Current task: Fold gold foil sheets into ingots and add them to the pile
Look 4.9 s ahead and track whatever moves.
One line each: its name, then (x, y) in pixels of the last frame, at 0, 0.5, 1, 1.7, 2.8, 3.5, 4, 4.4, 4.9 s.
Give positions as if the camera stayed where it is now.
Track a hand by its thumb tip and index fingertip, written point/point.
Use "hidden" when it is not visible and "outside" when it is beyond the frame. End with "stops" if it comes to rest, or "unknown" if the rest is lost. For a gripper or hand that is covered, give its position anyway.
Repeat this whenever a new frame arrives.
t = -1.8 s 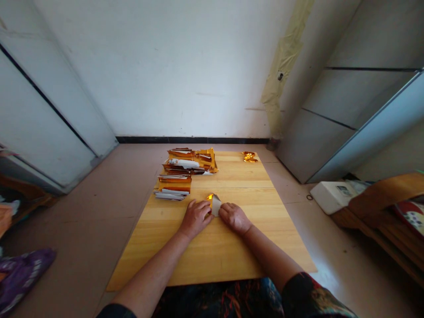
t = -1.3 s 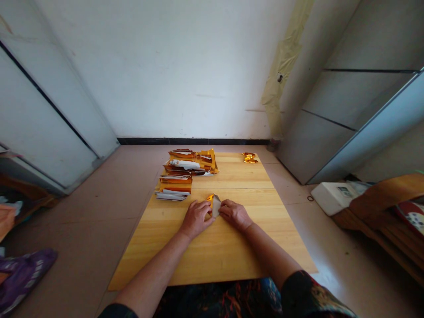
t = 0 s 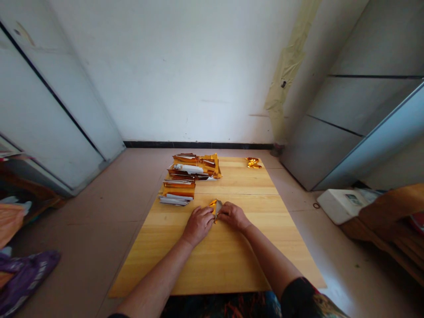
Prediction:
left hand: (212, 219)/(215, 220) (214, 221)/(216, 222) (214, 224)/(217, 225) (212, 233)/(218, 228) (210, 235)/(217, 232) (210, 236)/(216, 233) (210, 235)/(219, 227) stops
right hand: (219, 215)/(218, 217) (220, 215)/(219, 219) (221, 218)/(220, 220) (222, 226)/(220, 229) (219, 219)/(219, 221) (219, 219)/(219, 222) (219, 218)/(220, 221) (220, 217)/(221, 220) (223, 223)/(221, 225)

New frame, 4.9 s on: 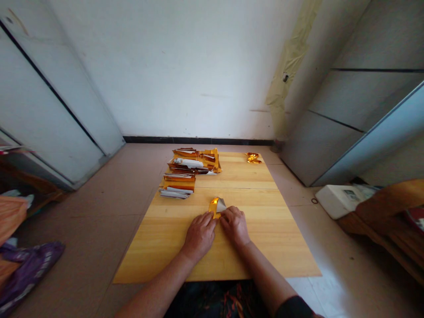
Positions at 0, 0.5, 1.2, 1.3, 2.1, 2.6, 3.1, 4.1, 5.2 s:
left hand: (211, 226)/(219, 220) (210, 227)/(218, 221) (211, 227)/(218, 222) (210, 225)/(217, 222) (212, 232)/(220, 221) (203, 216)/(214, 211) (210, 208)/(218, 206) (220, 210)/(220, 211) (217, 213)/(221, 213)
right hand: (223, 216)/(221, 217) (231, 210)/(230, 211) (225, 209)/(221, 203) (223, 210)/(220, 206) (219, 214)/(220, 210) (224, 214)/(221, 210) (221, 215)/(222, 210) (228, 215)/(222, 203) (226, 213)/(228, 217)

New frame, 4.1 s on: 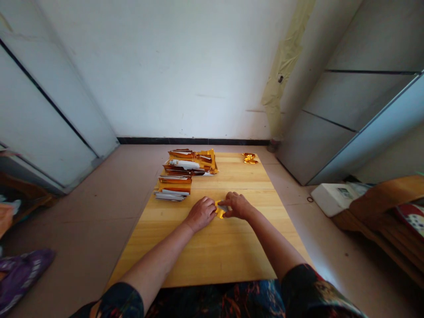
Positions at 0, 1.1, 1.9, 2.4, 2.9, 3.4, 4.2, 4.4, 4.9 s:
right hand: (224, 216)/(218, 204) (223, 214)/(225, 218) (223, 215)/(225, 217) (222, 219)/(222, 220) (222, 217)/(223, 219) (227, 212)/(226, 214) (229, 208)/(231, 212) stops

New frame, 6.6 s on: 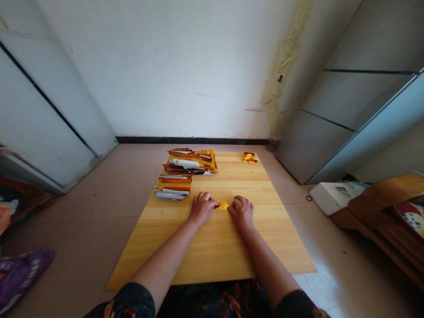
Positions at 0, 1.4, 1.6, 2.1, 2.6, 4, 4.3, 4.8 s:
right hand: (231, 206)/(232, 208) (214, 205)/(221, 205) (215, 205)/(222, 202) (225, 208)/(225, 206) (233, 210)/(231, 208) (220, 207)/(219, 206) (226, 207)/(224, 207) (233, 207)/(231, 206)

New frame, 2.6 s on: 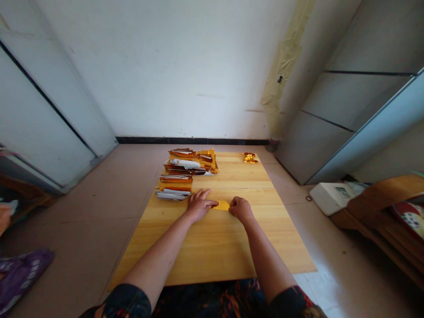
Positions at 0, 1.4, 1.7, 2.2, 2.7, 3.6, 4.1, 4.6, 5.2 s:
right hand: (233, 210)/(231, 208) (221, 207)/(220, 206) (226, 207)/(224, 207) (234, 207)/(232, 206) (232, 202)/(233, 201) (232, 203)/(228, 199) (228, 201)/(225, 200) (227, 200)/(227, 206) (226, 203)/(227, 201)

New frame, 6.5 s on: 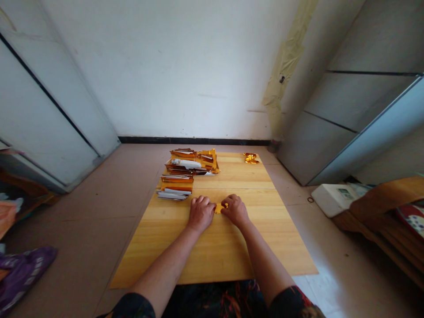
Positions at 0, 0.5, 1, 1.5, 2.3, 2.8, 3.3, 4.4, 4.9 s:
gold foil sheet: (219, 208) (219, 208) (219, 208) (215, 202) (215, 198) stops
left hand: (215, 207)/(217, 207) (216, 211)/(216, 207) (213, 209)/(215, 208) (211, 205)/(214, 203) (215, 204)/(212, 196) (215, 206)/(215, 207) (213, 205)/(214, 209) (217, 203)/(216, 206) (215, 204)/(215, 211)

